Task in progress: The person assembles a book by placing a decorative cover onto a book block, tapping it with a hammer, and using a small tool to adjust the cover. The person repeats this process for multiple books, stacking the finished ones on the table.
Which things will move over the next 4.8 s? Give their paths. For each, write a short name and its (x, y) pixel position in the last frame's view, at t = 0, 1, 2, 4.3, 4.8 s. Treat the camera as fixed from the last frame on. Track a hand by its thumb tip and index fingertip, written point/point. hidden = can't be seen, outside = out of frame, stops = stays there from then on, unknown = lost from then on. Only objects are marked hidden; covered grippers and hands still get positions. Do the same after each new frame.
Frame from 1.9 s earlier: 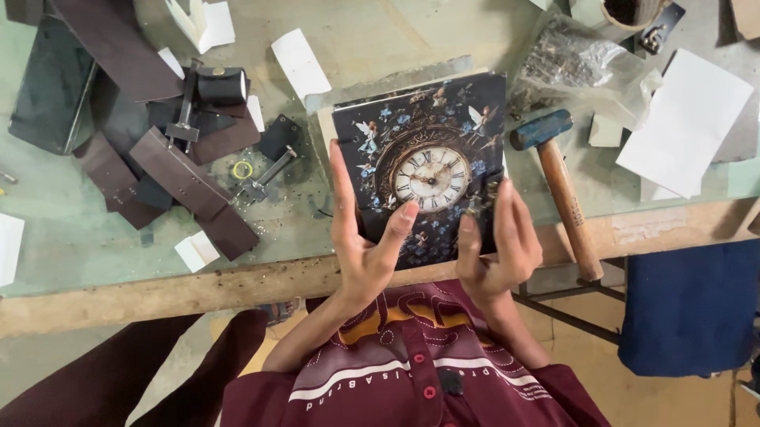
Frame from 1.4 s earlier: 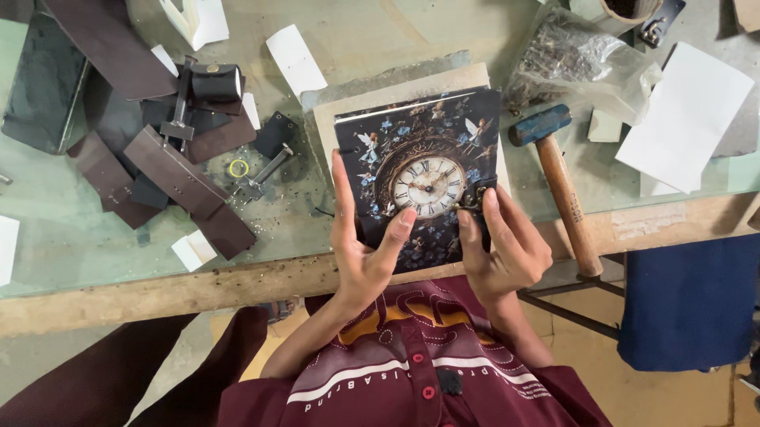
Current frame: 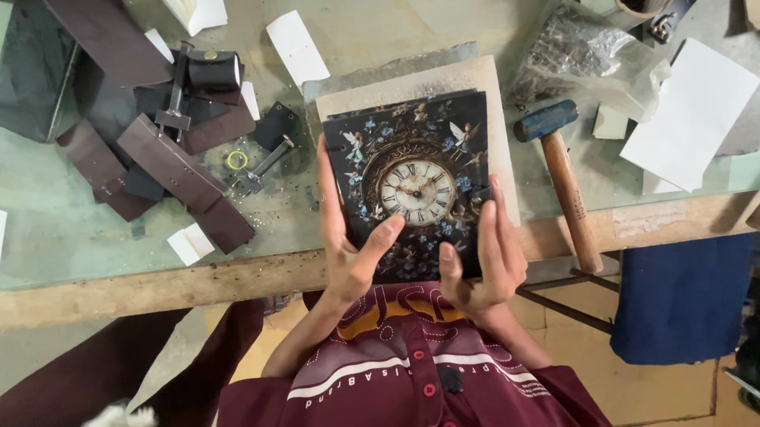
black book with clock and fairy cover: (412, 190) (418, 205) (392, 178) (466, 183) (465, 181)
left hand: (400, 218)/(325, 138) (403, 232)/(332, 165) (356, 202)/(359, 149) outside outside
right hand: (452, 239)/(491, 198) (457, 224)/(478, 205) (456, 252)/(474, 212) (482, 224)/(487, 241) (484, 223)/(484, 225)

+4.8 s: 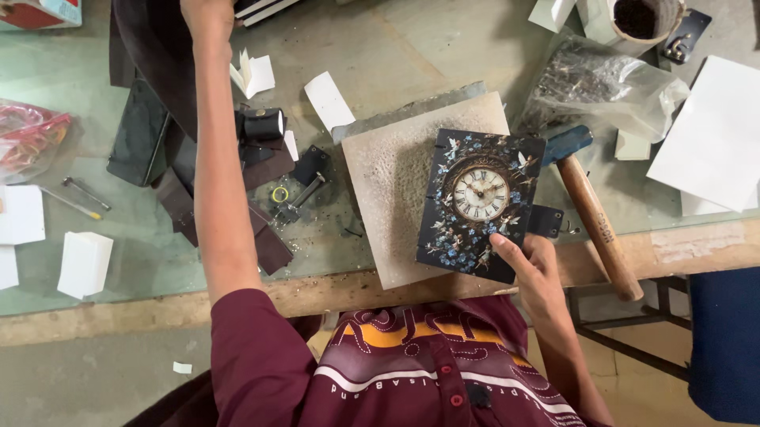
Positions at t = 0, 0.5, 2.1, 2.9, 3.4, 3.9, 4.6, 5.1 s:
black book with clock and fairy cover: (480, 204) (482, 210) hidden outside outside stops
black book with clock and fairy cover: hidden hidden hidden hidden hidden outside (475, 196) (475, 209)
right hand: (502, 243)/(505, 247) (507, 245)/(510, 242) (522, 239)/(525, 224) (521, 242)/(522, 226) (552, 189)/(567, 171) outside (522, 289)/(513, 277) (470, 252)/(509, 233)

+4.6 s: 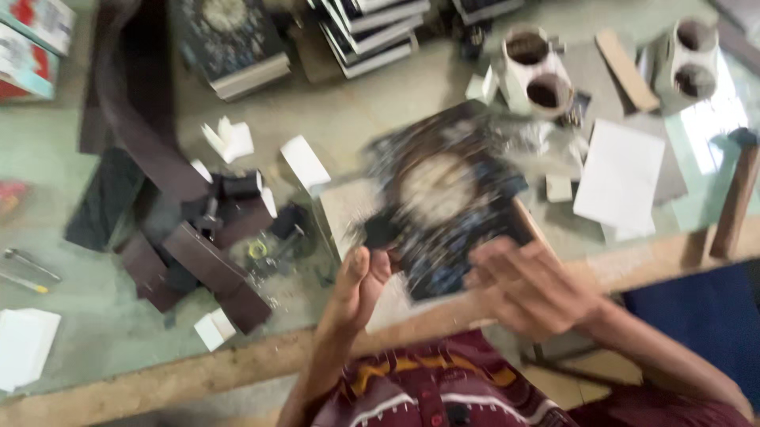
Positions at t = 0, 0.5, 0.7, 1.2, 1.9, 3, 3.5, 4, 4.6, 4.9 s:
black book with clock and fairy cover: (442, 197) (441, 211) (428, 204) (439, 203) (414, 215) (438, 255) (421, 259) (424, 252) (429, 252) (443, 258)
left hand: (359, 245)/(392, 231) (436, 280)/(418, 219) (424, 249)/(413, 207) (384, 238)/(389, 223) (380, 218)/(342, 191) (417, 279)/(390, 245) (381, 283)/(364, 261) (376, 262)/(372, 238) (382, 268)/(371, 240) (412, 278)/(394, 255)
right hand: (487, 274)/(479, 263) (439, 249)/(471, 229) (438, 254)/(472, 232) (467, 238)/(470, 214) (464, 242)/(482, 223) (434, 265)/(433, 230) (465, 255)/(464, 222) (490, 249)/(481, 238) (491, 257)/(483, 238) (446, 263)/(445, 240)

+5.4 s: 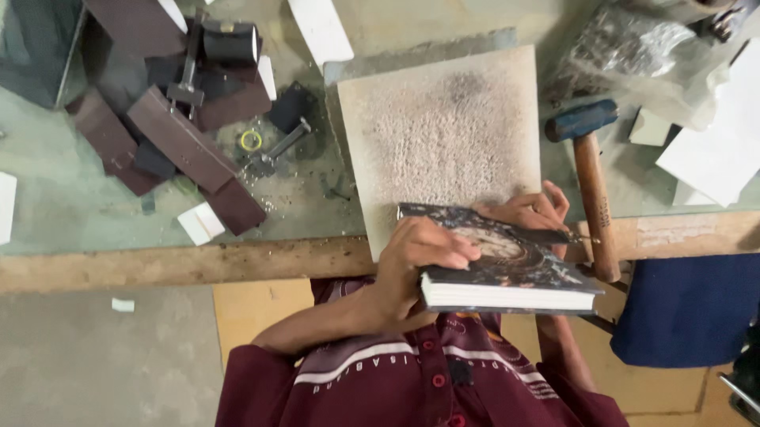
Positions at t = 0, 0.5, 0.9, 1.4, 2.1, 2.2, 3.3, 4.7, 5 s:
black book with clock and fairy cover: (493, 254) (492, 244) (487, 252) (466, 256) (454, 219) (454, 218) (474, 264) (447, 229) (452, 225)
left hand: (473, 283)/(454, 253) (462, 274)/(453, 250) (457, 275)/(444, 253) (427, 280)/(414, 251) (399, 208)/(399, 189) (400, 209)/(399, 189) (451, 293)/(430, 261) (396, 232)/(390, 201) (395, 220)/(398, 198)
right hand: (486, 248)/(492, 214) (488, 248)/(490, 212) (480, 239)/(478, 208) (496, 231)/(500, 209) (530, 250)/(537, 225) (531, 250)/(538, 225) (474, 236)/(475, 212) (548, 256)/(550, 230) (538, 258)/(538, 227)

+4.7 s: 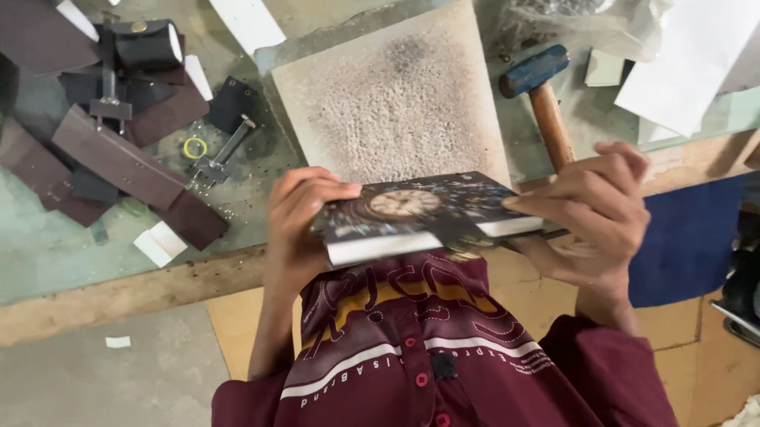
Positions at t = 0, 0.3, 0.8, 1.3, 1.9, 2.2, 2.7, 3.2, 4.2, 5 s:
black book with clock and fairy cover: (416, 212) (421, 207) (422, 224) (449, 236) (448, 240) (449, 237) (445, 241) (421, 245) (405, 211) (386, 162)
left hand: (363, 222)/(351, 191) (362, 208)/(361, 185) (375, 251)/(337, 205) (429, 271)/(403, 246) (422, 274)/(393, 237) (426, 296)/(418, 267) (416, 290)/(419, 269) (341, 248)/(333, 247) (334, 216)/(322, 178) (399, 132)/(403, 110)
right hand: (524, 228)/(523, 202) (514, 231)/(511, 199) (500, 222)/(511, 196) (455, 219)/(457, 187) (452, 213)/(449, 184) (449, 217)/(451, 182) (451, 214)/(450, 185) (539, 257)/(534, 208) (492, 237)/(506, 206) (442, 215)/(462, 217)

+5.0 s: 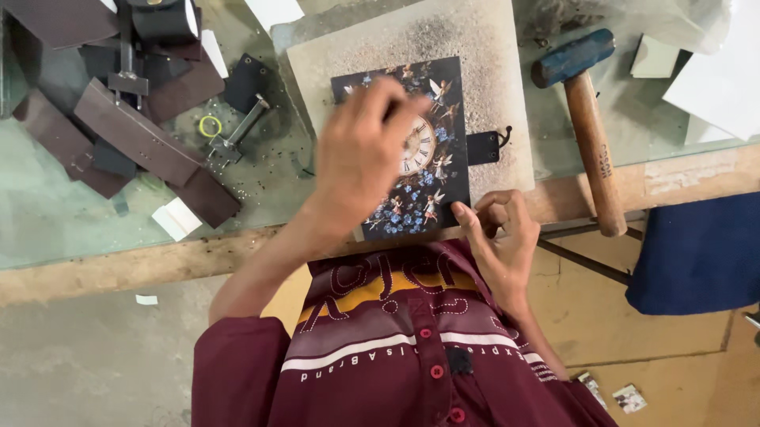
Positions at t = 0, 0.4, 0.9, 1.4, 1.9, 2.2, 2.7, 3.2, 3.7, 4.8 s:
blue-headed hammer with wooden handle: (591, 130) (591, 130) (591, 130) (591, 130) (591, 130) (582, 117) (598, 112) (608, 112) stops
left hand: (415, 116)/(420, 93) (440, 162)/(441, 132) (428, 166)/(445, 132) (438, 177)/(429, 169) (433, 180)/(422, 176) stops
right hand: (459, 205)/(480, 208) (465, 178)/(498, 157) (440, 197)/(460, 186) (424, 228)/(446, 205) (564, 133)/(569, 106) (524, 146)/(526, 113) (523, 140)/(535, 110) (519, 146)/(538, 109) (529, 142)/(555, 114) (589, 153)/(607, 147)

